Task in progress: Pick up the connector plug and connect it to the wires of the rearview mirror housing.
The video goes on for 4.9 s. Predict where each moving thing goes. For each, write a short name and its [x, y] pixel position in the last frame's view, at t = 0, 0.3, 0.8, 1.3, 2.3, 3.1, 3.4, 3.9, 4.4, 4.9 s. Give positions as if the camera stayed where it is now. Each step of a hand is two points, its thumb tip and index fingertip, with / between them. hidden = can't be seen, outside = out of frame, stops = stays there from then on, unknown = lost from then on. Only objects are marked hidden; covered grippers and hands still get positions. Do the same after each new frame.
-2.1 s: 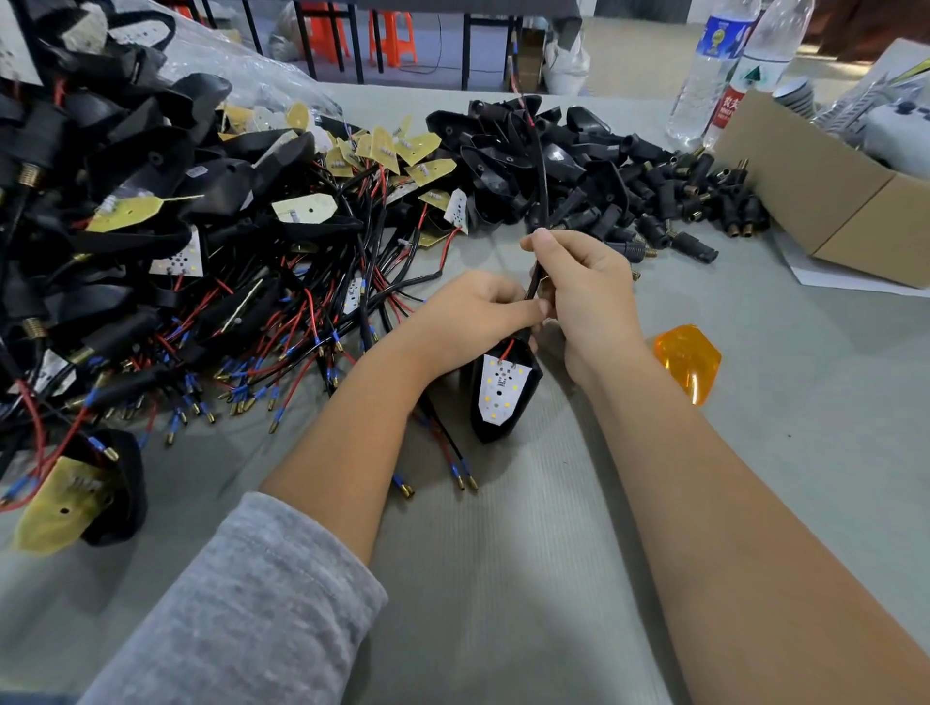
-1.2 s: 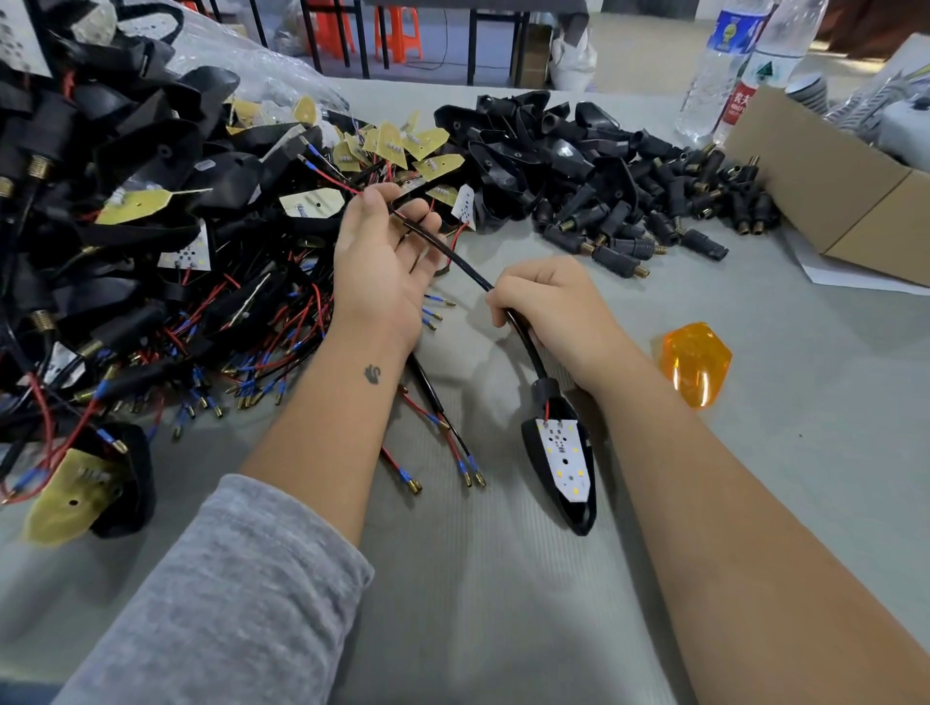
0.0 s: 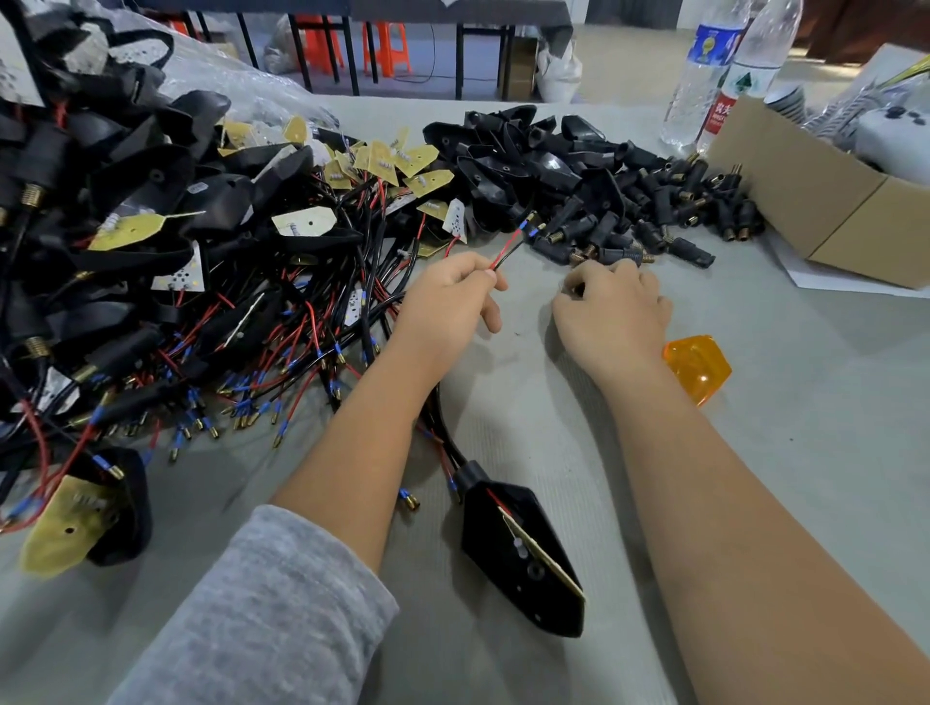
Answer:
black mirror housing with circuit board and cable: [523, 552] [524, 555] [521, 554] [522, 570] [534, 619] [536, 620] [538, 619] [531, 619] [528, 611] [518, 611]
black cylindrical connector plug: [577, 289] [554, 258] [536, 249] [518, 271] [562, 249] [527, 251] [503, 267] [516, 257] [500, 266] [510, 265]
left hand: [482, 272]/[503, 287] [479, 268]/[489, 269] [488, 270]/[497, 273] [471, 268]/[467, 263] [512, 266]/[513, 272] [493, 258]/[499, 272] [458, 280]/[469, 275] [485, 259]/[468, 261] [441, 290]/[451, 272] [482, 284]/[470, 263]
right hand: [568, 294]/[567, 287] [539, 276]/[542, 253] [532, 243]/[527, 242] [506, 261]/[509, 267] [569, 233]/[551, 241] [523, 247]/[529, 250] [517, 250]/[502, 250] [534, 241]/[517, 241] [512, 249]/[500, 251] [519, 246]/[518, 247]

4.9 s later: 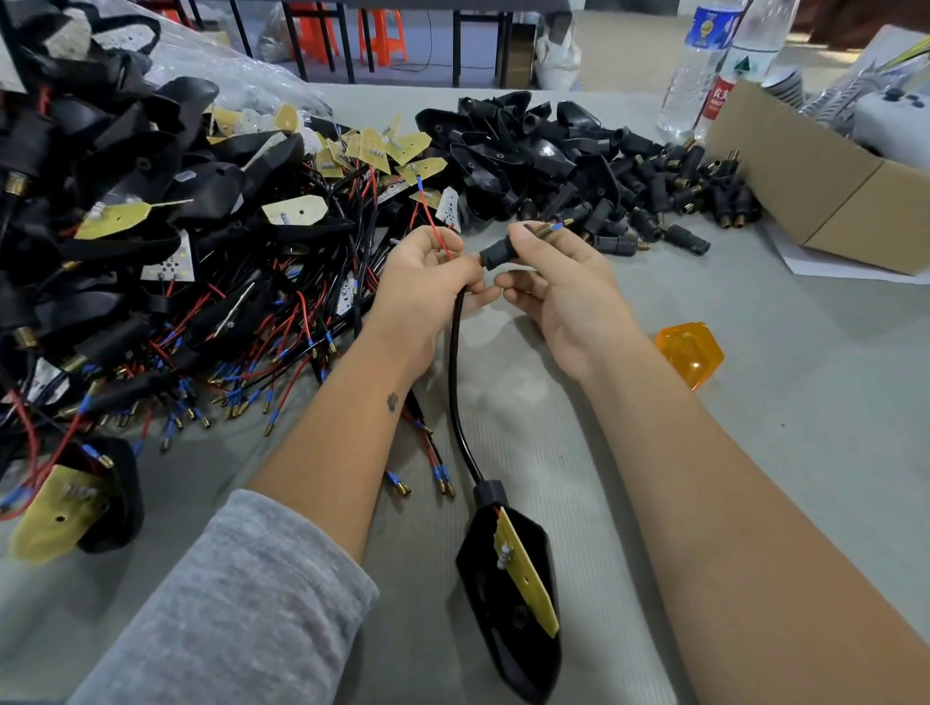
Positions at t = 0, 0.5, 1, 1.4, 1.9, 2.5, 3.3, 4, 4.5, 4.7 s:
black cylindrical connector plug: [501, 251] [518, 253] [520, 252] [541, 245] [549, 240] [542, 242] [532, 241] [525, 241] [518, 247] [518, 241]
left hand: [476, 272]/[463, 251] [452, 236]/[474, 240] [440, 220]/[461, 198] [510, 241]/[531, 231] [477, 248]/[494, 244] [491, 240]/[496, 247] [485, 242]/[491, 252] [481, 238]/[492, 253] [476, 247]/[487, 274] [474, 241]/[488, 262]
right hand: [512, 233]/[511, 234] [558, 226]/[512, 228] [553, 232]/[524, 229] [570, 228]/[534, 229] [586, 230]/[553, 227] [580, 231]/[546, 228] [572, 224]/[535, 225] [565, 223]/[525, 225] [553, 227]/[518, 226] [556, 223]/[519, 220]

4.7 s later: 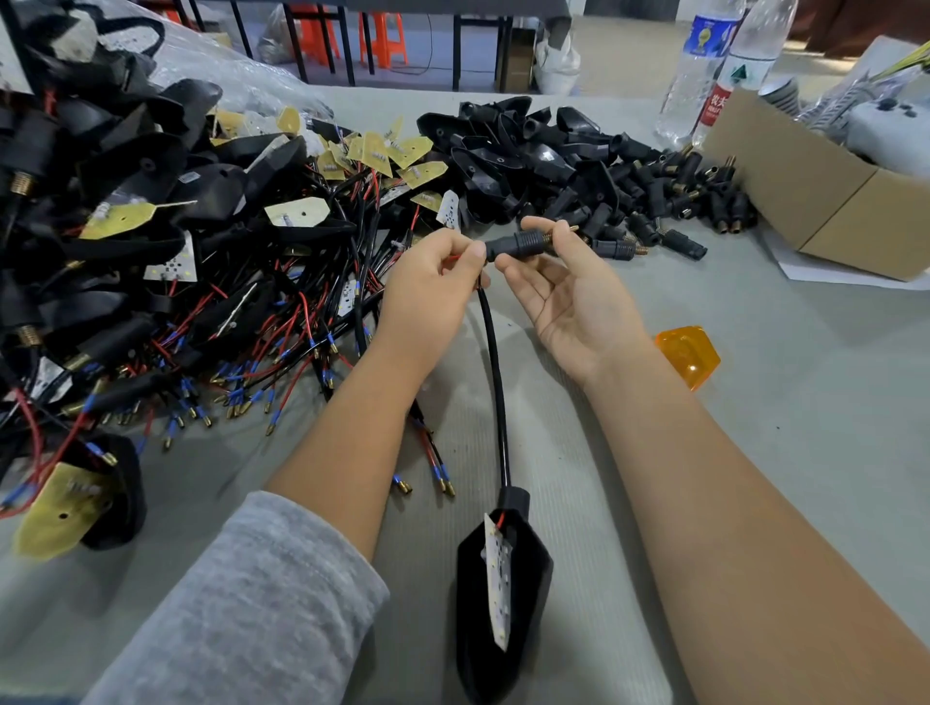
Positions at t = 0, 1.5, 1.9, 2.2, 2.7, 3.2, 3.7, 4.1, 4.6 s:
black mirror housing with circuit board and cable: [503, 602] [500, 597] [502, 597] [502, 597] [506, 598] [500, 601] [523, 582] [521, 561] [453, 537]
black cylindrical connector plug: [517, 244] [511, 251] [516, 249] [512, 250] [521, 251] [530, 261] [539, 262] [536, 260] [524, 258]
left hand: [475, 244]/[489, 264] [476, 256]/[489, 255] [499, 270]/[493, 261] [489, 271]/[495, 260] [501, 273]/[504, 273] [509, 282]/[515, 296] [515, 291]/[521, 305] [507, 282]/[519, 295] [499, 269]/[510, 290]
right hand: [555, 227]/[519, 224] [521, 248]/[523, 235] [524, 245]/[530, 239] [523, 245]/[529, 242] [524, 239]/[529, 237] [529, 239]/[529, 241] [545, 242]/[544, 239] [540, 234]/[546, 247] [523, 248]/[518, 236]

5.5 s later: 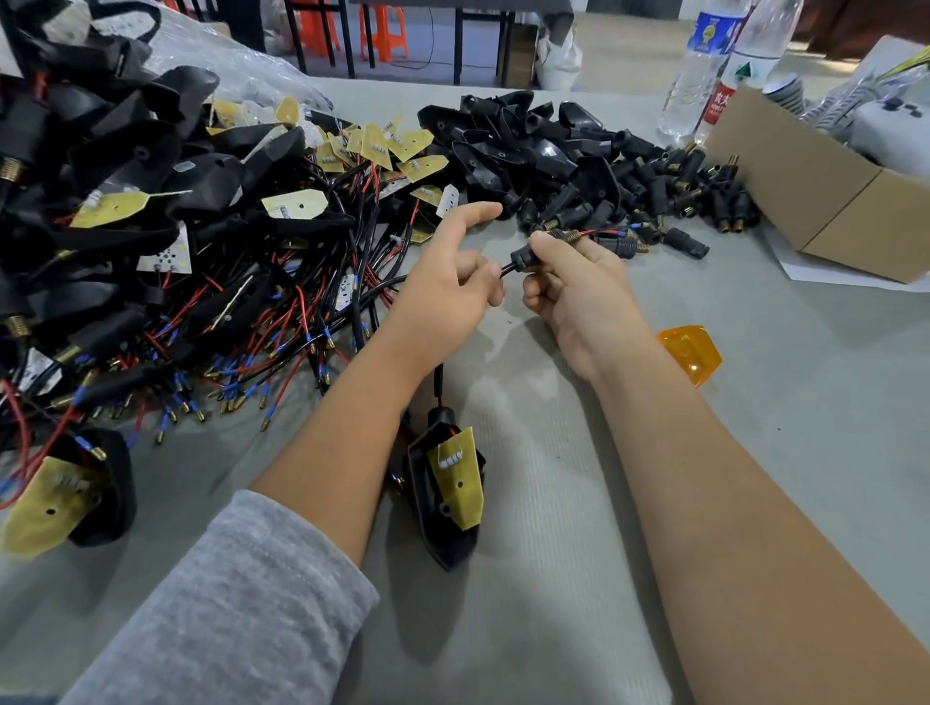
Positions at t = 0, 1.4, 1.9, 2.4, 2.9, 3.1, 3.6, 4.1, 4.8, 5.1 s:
black mirror housing with circuit board and cable: [446, 493] [454, 401] [459, 377] [460, 351] [468, 337] [487, 307] [487, 288] [481, 306] [453, 264] [458, 266]
black cylindrical connector plug: [530, 256] [526, 262] [520, 262] [526, 260] [536, 258] [551, 258] [563, 254] [569, 251] [541, 234] [511, 266]
left hand: [491, 260]/[497, 206] [513, 288]/[520, 314] [504, 290]/[512, 312] [508, 283]/[516, 296] [524, 282]/[520, 271] [527, 335]/[520, 264] [514, 291]/[501, 237] [496, 288]/[517, 253] [456, 235]/[472, 217] [461, 240]/[469, 218]
right hand: [528, 237]/[535, 251] [515, 245]/[518, 255] [511, 246]/[513, 257] [518, 242]/[518, 251] [536, 230]/[530, 240] [566, 219]/[557, 231] [587, 224]/[577, 238] [592, 222]/[570, 234] [579, 225]/[522, 259] [525, 234]/[524, 272]

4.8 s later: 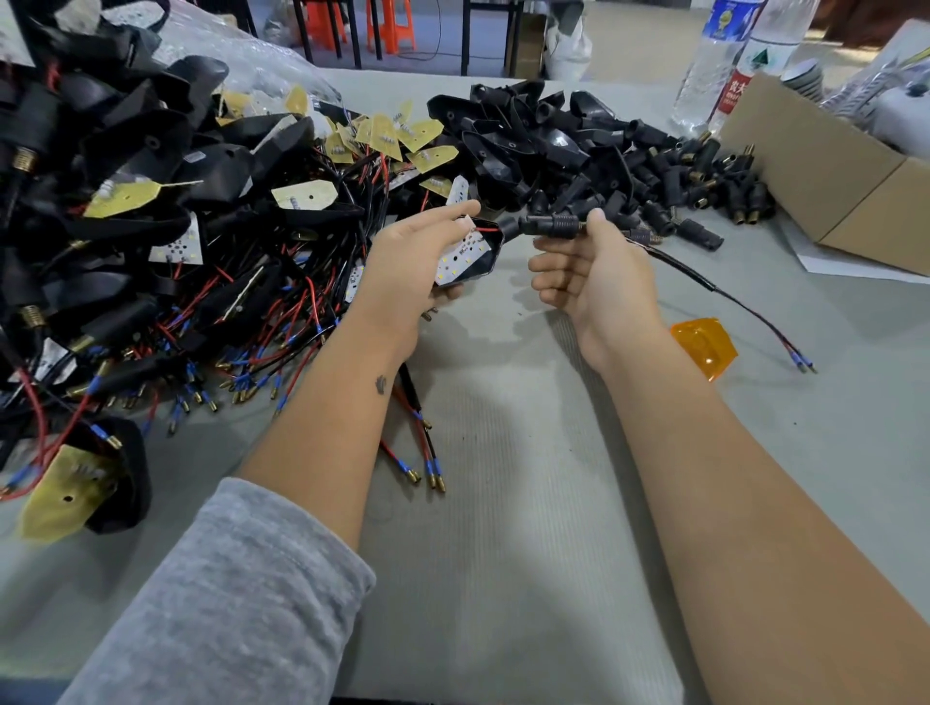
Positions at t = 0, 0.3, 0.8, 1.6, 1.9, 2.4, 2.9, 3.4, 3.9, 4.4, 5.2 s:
black mirror housing with circuit board and cable: [464, 256] [468, 258] [466, 266] [483, 270] [481, 274] [419, 228] [369, 210] [367, 210] [391, 216] [377, 217] [281, 48]
black cylindrical connector plug: [552, 225] [522, 258] [539, 265] hidden hidden [501, 271] [470, 250] [468, 237] [487, 253] [474, 244] [377, 143]
left hand: [466, 226]/[483, 208] [471, 231]/[480, 209] [449, 249]/[490, 227] [478, 247]/[503, 236] [478, 254]/[497, 232] [427, 212]/[432, 210] [369, 188]/[370, 194] [364, 191]/[362, 195] [391, 192]/[389, 193] [374, 194]/[372, 198] [335, 103]/[348, 103]
right hand: [592, 216]/[533, 250] [537, 226]/[535, 264] [495, 250]/[489, 239] [511, 248]/[522, 218] [505, 250]/[497, 249] [525, 271]/[503, 245] [521, 277]/[509, 270] [527, 259]/[521, 243] [541, 260]/[527, 240] [531, 260]/[517, 261] [437, 197]/[414, 158]

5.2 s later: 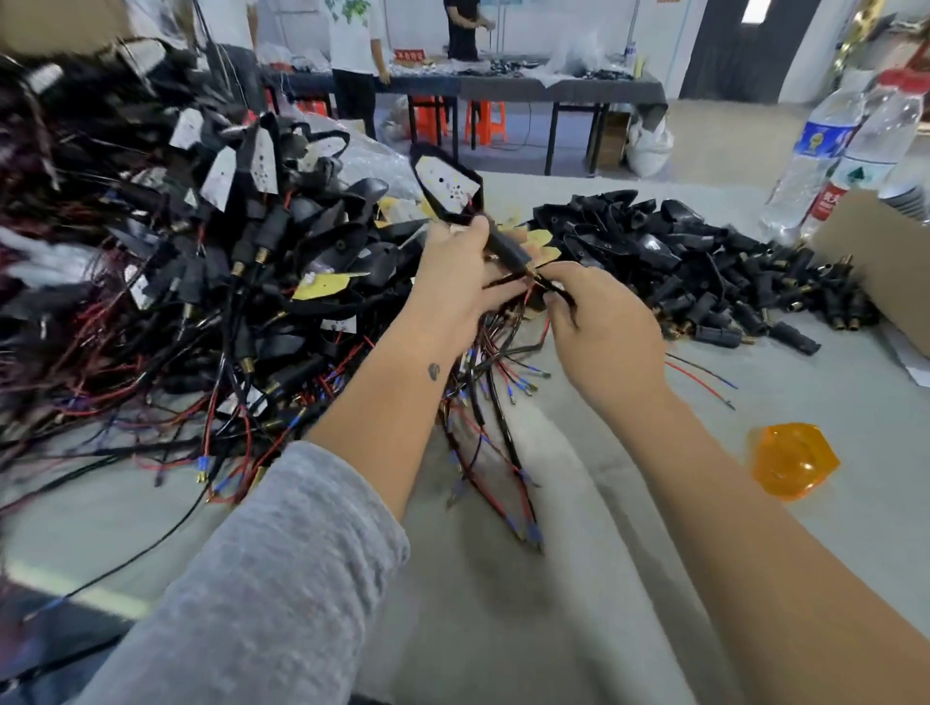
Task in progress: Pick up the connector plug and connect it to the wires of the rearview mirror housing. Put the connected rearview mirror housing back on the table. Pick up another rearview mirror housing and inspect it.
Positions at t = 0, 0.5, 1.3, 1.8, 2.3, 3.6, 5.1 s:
black mirror housing with circuit board and cable: [446, 183] [213, 63] hidden hidden hidden hidden hidden
black cylindrical connector plug: [507, 250] [226, 154] hidden hidden hidden hidden hidden
yellow circuit board with cable: hidden hidden hidden hidden [566, 261] [898, 359] [800, 260]
left hand: [479, 221]/[486, 219] [213, 110]/[232, 124] [232, 119]/[258, 105] [516, 340]/[505, 329] [554, 324]/[579, 308] [581, 338]/[593, 349] [532, 308]/[541, 282]
right hand: [552, 294]/[536, 263] [247, 303]/[248, 264] [302, 323]/[287, 336] [569, 356]/[555, 370] [582, 329]/[561, 354] [713, 312]/[689, 314] [596, 268]/[582, 281]

